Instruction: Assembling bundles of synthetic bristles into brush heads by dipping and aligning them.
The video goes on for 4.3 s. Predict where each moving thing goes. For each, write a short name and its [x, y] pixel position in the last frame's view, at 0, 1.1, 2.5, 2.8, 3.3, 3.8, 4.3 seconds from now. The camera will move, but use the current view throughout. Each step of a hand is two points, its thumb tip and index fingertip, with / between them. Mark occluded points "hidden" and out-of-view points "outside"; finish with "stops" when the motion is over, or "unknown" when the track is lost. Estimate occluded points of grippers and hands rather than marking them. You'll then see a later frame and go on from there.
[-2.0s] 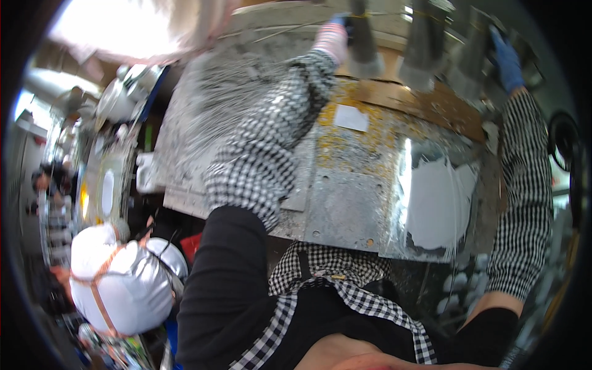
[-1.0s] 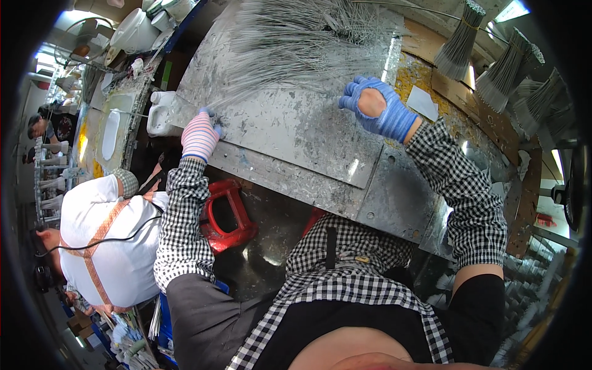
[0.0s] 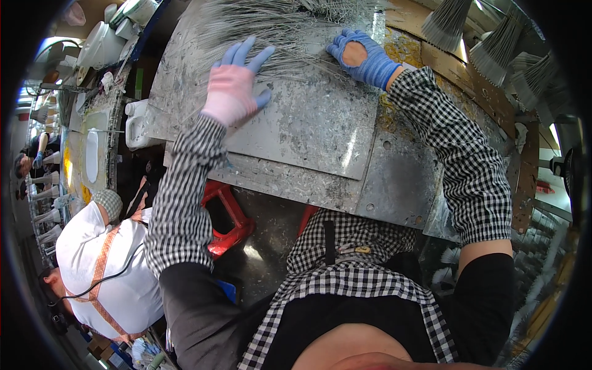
bundle of thin wire-stem bristle brushes: hidden [263, 49] [284, 103] [285, 148] [173, 117] [260, 159] [342, 216]
left hand: [265, 84]/[268, 44] [261, 79]/[273, 52] [284, 121]/[296, 88] [288, 156]/[302, 134] [151, 106]/[147, 70] [232, 150]/[228, 123] [360, 224]/[364, 195]
right hand: [350, 55]/[338, 43] [321, 31]/[322, 20] [253, 31]/[250, 23] [250, 33]/[247, 25] [298, 123]/[286, 84] [413, 214]/[400, 211] [358, 237]/[357, 221]

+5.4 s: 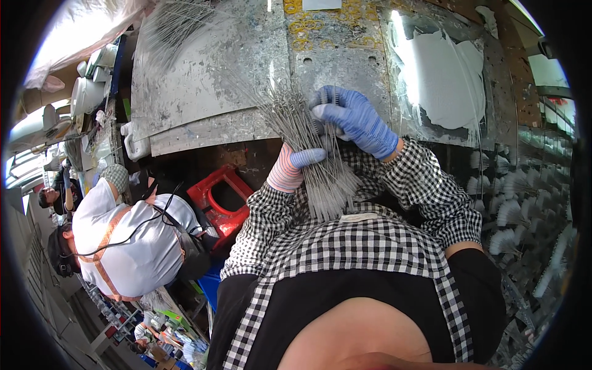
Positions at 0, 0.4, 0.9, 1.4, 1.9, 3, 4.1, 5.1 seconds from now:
bundle of thin wire-stem bristle brushes: [305, 148] [309, 151] [289, 155] [280, 143] [291, 154] [342, 44] [291, 45] [332, 110]
few loose thin wire brushes: [333, 125] [334, 126] [363, 144] hidden hidden hidden hidden hidden
left hand: [322, 155]/[324, 122] [323, 152]/[323, 123] [289, 142]/[289, 122] [294, 134]/[286, 113] [309, 170]/[311, 138] [354, 59]/[344, 33] [341, 52]/[322, 22] [318, 100]/[340, 80]
right hand: [317, 109]/[321, 109] [313, 123]/[323, 124] [368, 80]/[364, 91] [320, 185]/[305, 180] [301, 106]/[290, 95] [333, 87]/outside [307, 103]/outside [332, 119]/[337, 74]

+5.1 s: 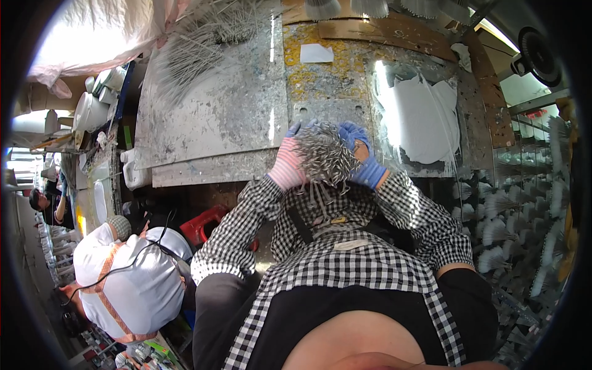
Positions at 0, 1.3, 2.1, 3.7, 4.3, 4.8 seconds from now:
bundle of thin wire-stem bristle brushes: [324, 155] [327, 182] [329, 167] hidden [329, 149] [328, 144]
left hand: [312, 146]/[331, 129] [304, 208]/[301, 200] [349, 216]/[344, 197] [357, 128]/[353, 110] [342, 123]/[335, 95] [329, 121]/[322, 100]
right hand: [324, 164]/[328, 124] [371, 195]/[370, 176] [331, 215]/[326, 197] [267, 164]/[247, 117] [266, 166]/[271, 118] [260, 203]/[224, 139]

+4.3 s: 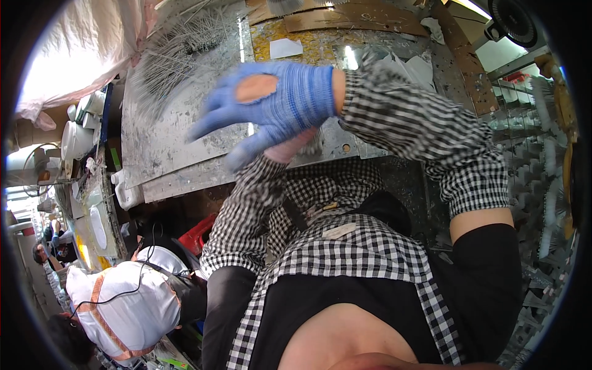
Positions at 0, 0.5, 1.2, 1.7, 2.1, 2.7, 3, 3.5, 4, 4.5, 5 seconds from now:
bundle of thin wire-stem bristle brushes: [305, 141] [304, 136] [302, 130] [303, 145] [308, 160] [298, 153] [311, 156] [315, 156] [314, 159] [309, 155] [289, 97]
left hand: [314, 113]/[301, 87] [303, 113]/[291, 94] [304, 147]/[298, 121] [323, 203]/[314, 164] [322, 200]/[315, 190] [272, 194]/[260, 184] [336, 213]/[332, 187] [333, 194]/[331, 188] [344, 219]/[319, 180] [353, 164]/[332, 67] [311, 89]/[294, 74]
right hand: [237, 166]/[239, 119] [233, 202]/[193, 147] [302, 156]/[303, 107] [314, 211]/[307, 160] [318, 202]/[314, 190] [352, 178]/[353, 161] [318, 201]/[324, 171] [319, 201]/[316, 183] [329, 204]/[324, 191] [320, 183]/[301, 133] [311, 67]/[299, 47]

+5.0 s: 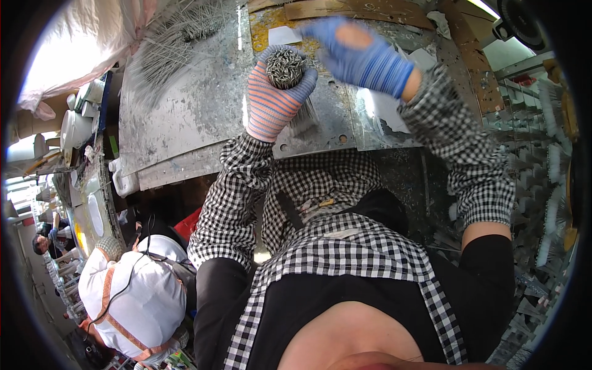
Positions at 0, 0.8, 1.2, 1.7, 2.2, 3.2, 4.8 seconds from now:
bundle of thin wire-stem bristle brushes: [291, 83] [307, 105] [256, 115] [233, 153] [224, 140] [228, 128] hidden
left hand: [315, 76]/[298, 59] [302, 87]/[311, 59] [193, 84]/[199, 89] [183, 147]/[191, 147] [173, 143]/[180, 139] [210, 107]/[206, 103] [362, 78]/[363, 49]
right hand: [317, 54]/[305, 32] [174, 149]/[161, 96] [284, 34]/[272, 21] [284, 143]/[283, 133] [340, 89]/[340, 79] [382, 67]/[382, 59] [308, 100]/[298, 81]

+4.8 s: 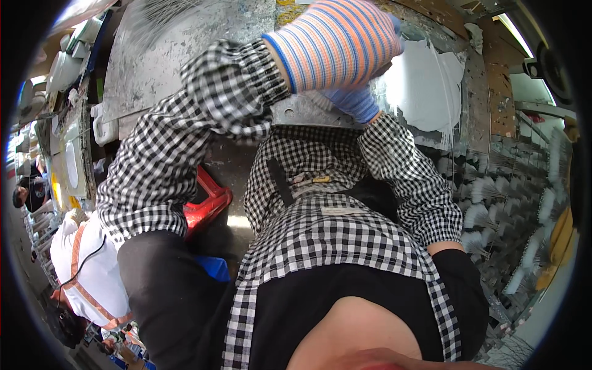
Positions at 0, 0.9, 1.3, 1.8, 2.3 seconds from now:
left hand: [416, 62]/[426, 33] [470, 87]/[475, 78] [453, 76]/[452, 70] [456, 82]/[454, 77] [464, 83]/[463, 78]
right hand: [329, 66]/[319, 44] [408, 83]/[424, 65] [410, 80]/[423, 67] unknown

